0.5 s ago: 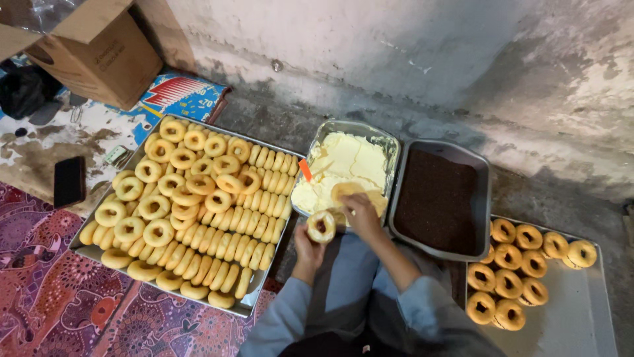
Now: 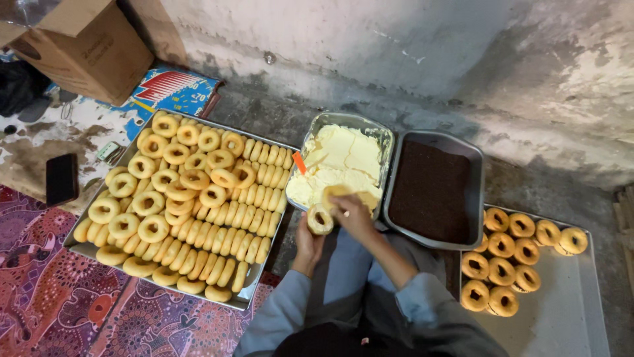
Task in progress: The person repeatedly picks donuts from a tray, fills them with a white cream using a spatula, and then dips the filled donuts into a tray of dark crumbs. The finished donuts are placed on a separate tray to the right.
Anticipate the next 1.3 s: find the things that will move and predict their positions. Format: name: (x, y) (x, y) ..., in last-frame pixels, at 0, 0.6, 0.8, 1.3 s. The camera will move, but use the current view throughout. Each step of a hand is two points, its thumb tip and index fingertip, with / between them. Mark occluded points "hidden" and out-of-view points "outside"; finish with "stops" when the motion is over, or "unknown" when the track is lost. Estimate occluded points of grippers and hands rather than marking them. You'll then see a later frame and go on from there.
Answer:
golden ring donut: (320, 219) (337, 222) (356, 224) (417, 211)
golden ring donut: (336, 197) (366, 209) (375, 209) (444, 215)
left hand: (302, 214)/(316, 206) (322, 216)/(336, 209) (342, 217)/(355, 211) (415, 218)/(414, 210)
right hand: (335, 212)/(332, 201) (363, 225)/(363, 213) (381, 221)/(381, 211) (455, 220)/(454, 214)

